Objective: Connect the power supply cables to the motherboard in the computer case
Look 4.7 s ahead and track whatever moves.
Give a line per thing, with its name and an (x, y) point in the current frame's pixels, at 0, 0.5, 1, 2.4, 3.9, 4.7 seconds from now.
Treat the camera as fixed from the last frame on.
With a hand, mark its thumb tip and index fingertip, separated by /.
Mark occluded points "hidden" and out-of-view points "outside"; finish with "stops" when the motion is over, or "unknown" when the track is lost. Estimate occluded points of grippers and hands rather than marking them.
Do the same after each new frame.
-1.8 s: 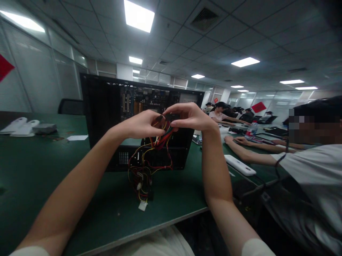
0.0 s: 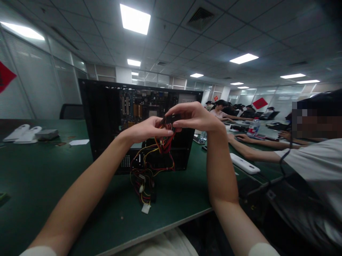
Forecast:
multicolored power supply cable bundle: (161, 147) (161, 146) (161, 147) (164, 148) (153, 138) (144, 143)
left hand: (174, 136)/(171, 134) (175, 133)/(170, 131) (174, 136)/(172, 132) (175, 137)/(175, 134) (157, 123)/(157, 118) (148, 119)/(150, 114)
right hand: (174, 128)/(164, 118) (175, 127)/(165, 116) (173, 128)/(162, 117) (179, 130)/(167, 121) (163, 112)/(151, 105) (151, 125)/(149, 116)

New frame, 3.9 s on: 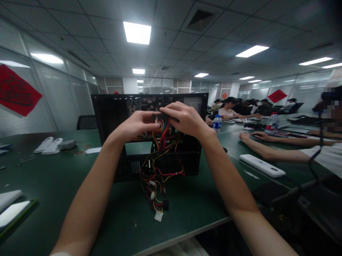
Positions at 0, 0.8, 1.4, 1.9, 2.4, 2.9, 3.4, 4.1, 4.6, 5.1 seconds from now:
multicolored power supply cable bundle: (161, 144) (153, 148) (155, 150) (156, 155) (156, 151) (158, 154) (160, 156) stops
left hand: (164, 129)/(164, 123) (155, 124)/(157, 120) (156, 121)/(159, 116) (163, 137)/(172, 131) (158, 124)/(163, 123) (152, 135)/(154, 134) (154, 140)/(157, 140) stops
right hand: (169, 117)/(157, 111) (158, 130)/(156, 121) (154, 135)/(143, 131) unknown

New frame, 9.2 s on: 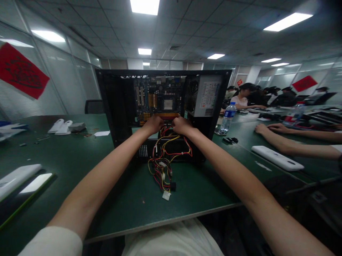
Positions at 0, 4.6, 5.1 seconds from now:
black computer case: (162, 118) (112, 123) (155, 119)
multicolored power supply cable bundle: (165, 142) hidden (155, 146)
right hand: (174, 127)/(173, 127) (146, 140)/(145, 149) unknown

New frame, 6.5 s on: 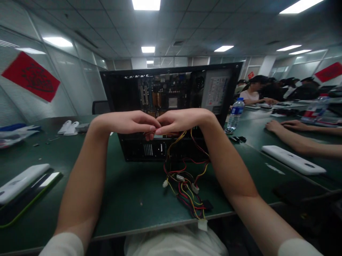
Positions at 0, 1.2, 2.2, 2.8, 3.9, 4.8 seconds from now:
multicolored power supply cable bundle: (176, 144) (184, 137) (182, 132) (183, 132) (182, 137) (176, 137)
left hand: (156, 132)/(159, 134) (171, 123)/(170, 122) (165, 115)/(163, 113) (165, 119)/(172, 101) (165, 125)/(170, 110) (160, 123)/(161, 111)
right hand: (155, 122)/(161, 124) (173, 118)/(176, 121) (168, 112)/(167, 113) (170, 113)/(164, 109) (165, 117)/(158, 108) (164, 114)/(155, 112)

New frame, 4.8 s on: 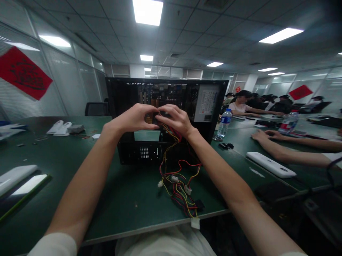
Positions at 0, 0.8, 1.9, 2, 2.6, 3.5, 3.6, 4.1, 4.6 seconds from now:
left hand: (158, 128)/(160, 116) (165, 129)/(163, 134) (164, 133)/(160, 138) (163, 133)/(161, 137) (163, 133)/(162, 136) (163, 133)/(162, 135) (162, 133)/(162, 135) (162, 132)/(162, 135) (164, 130)/(162, 132)
right hand: (162, 120)/(154, 117) (171, 126)/(168, 125) (168, 132)/(167, 128) (169, 131)/(168, 129) (167, 131)/(167, 128) (166, 132)/(167, 127) (167, 132)/(168, 127) (168, 132)/(167, 125) (170, 132)/(169, 128)

